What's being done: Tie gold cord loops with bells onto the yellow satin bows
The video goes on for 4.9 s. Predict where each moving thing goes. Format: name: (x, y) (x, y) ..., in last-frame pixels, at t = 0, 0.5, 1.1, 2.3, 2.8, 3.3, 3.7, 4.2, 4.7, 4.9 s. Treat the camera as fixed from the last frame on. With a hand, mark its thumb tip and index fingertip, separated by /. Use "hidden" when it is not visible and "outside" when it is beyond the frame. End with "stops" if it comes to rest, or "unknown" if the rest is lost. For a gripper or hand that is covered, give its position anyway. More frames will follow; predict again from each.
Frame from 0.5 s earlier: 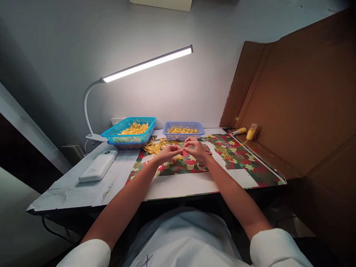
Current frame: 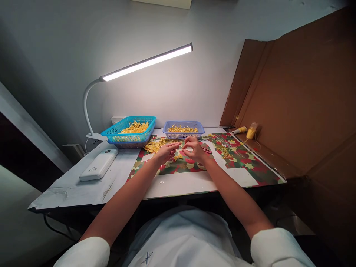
left hand: (180, 145)/(181, 144) (183, 148)/(182, 149) (179, 144)/(181, 145) (184, 148)/(181, 151) (183, 148)/(181, 150) (182, 148)/(182, 153) (182, 146)/(179, 153) (179, 149)/(177, 155) (183, 148)/(182, 153) (181, 146)/(181, 148)
right hand: (183, 150)/(183, 152) (183, 150)/(183, 152) (182, 151)/(180, 153) (181, 149)/(184, 152) (182, 150)/(184, 153) (183, 149)/(184, 151) (182, 148)/(185, 150) (184, 147)/(187, 145) (184, 148)/(186, 147) (183, 149)/(185, 149)

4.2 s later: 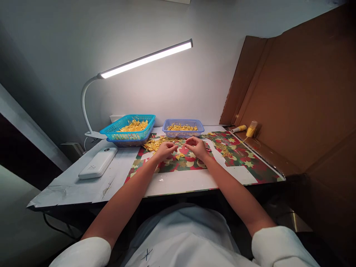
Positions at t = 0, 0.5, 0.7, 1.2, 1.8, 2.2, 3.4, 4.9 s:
left hand: (179, 147)/(176, 153) (182, 146)/(181, 151) (180, 144)/(180, 146) (182, 145)/(181, 145) (184, 149)/(182, 150) (183, 146)/(181, 149) (182, 148)/(182, 148) (182, 148)/(181, 151)
right hand: (183, 145)/(186, 143) (183, 146)/(185, 145) (183, 147)/(184, 147) (184, 148)/(183, 149) (185, 147)/(183, 145) (181, 147)/(183, 148) stops

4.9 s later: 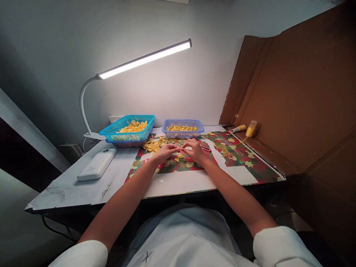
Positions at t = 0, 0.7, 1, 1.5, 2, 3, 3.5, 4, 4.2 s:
left hand: (181, 149)/(181, 152) (181, 147)/(180, 144) (182, 148)/(179, 145) (179, 146)/(177, 145) (177, 146)/(175, 144) (178, 145)/(173, 151) (180, 147)/(175, 153) (178, 147)/(173, 152) (178, 147)/(172, 152)

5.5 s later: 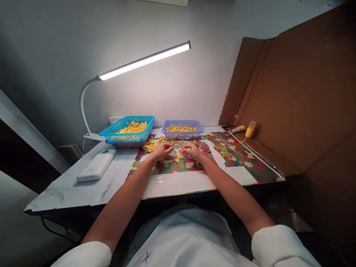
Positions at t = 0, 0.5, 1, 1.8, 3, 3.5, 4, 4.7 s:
thin gold cord loop with bell: (178, 149) (181, 147) (182, 146) (182, 143) (180, 144) (172, 141) (171, 143) (177, 140)
left hand: (174, 149)/(168, 153) (177, 147)/(176, 150) (181, 145)/(179, 150) (177, 139)/(176, 145) (178, 140)/(176, 145) (173, 136)/(171, 142) (172, 134)/(169, 140) (169, 134)/(167, 139)
right hand: (183, 150)/(183, 154) (185, 147)/(184, 150) (187, 145)/(186, 147) (188, 142)/(187, 147) (185, 145)/(187, 150) (205, 144)/(208, 144) (175, 150)/(166, 157) (182, 138)/(182, 141)

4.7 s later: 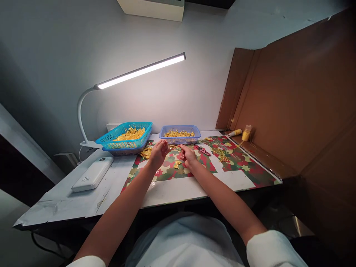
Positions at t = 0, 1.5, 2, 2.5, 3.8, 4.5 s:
yellow satin bow: (177, 164) (177, 164) (177, 157) (177, 149) stops
thin gold cord loop with bell: (175, 145) (190, 143) (186, 146) (181, 148) stops
left hand: (167, 140)/(165, 145) (177, 161)/(174, 161) (180, 160)/(176, 157) (177, 153)/(176, 149) stops
right hand: (179, 144)/(180, 147) (192, 138)/(191, 140) (186, 142)/(187, 144) (180, 149)/(181, 150) stops

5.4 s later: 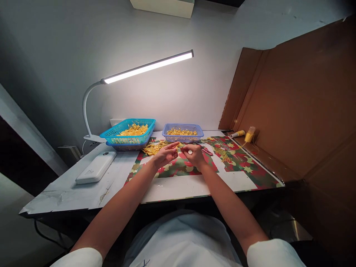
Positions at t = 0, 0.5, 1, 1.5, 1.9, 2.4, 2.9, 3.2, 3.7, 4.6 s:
yellow satin bow: (180, 147) (179, 147) (180, 147) (180, 148) (179, 149) (181, 154) (180, 158) stops
thin gold cord loop with bell: (181, 149) (181, 149) (181, 149) (181, 150) (181, 147) (184, 146) (193, 142) (191, 144) (184, 146) (176, 148)
left hand: (176, 151)/(178, 143) (176, 150)/(178, 143) (177, 152)/(179, 144) (179, 152)/(180, 143) (181, 153)/(182, 145) (182, 160)/(183, 152) (180, 163)/(182, 155) (183, 162)/(183, 156) (184, 146)/(183, 152) (174, 149)/(172, 149)
right hand: (184, 151)/(180, 152) (184, 151)/(180, 152) (183, 151)/(180, 152) (181, 150)/(179, 150) (181, 150)/(178, 151) (184, 143)/(184, 145) (195, 137)/(193, 140) (191, 139)/(189, 142) (184, 144)/(183, 143) (179, 151)/(178, 152)

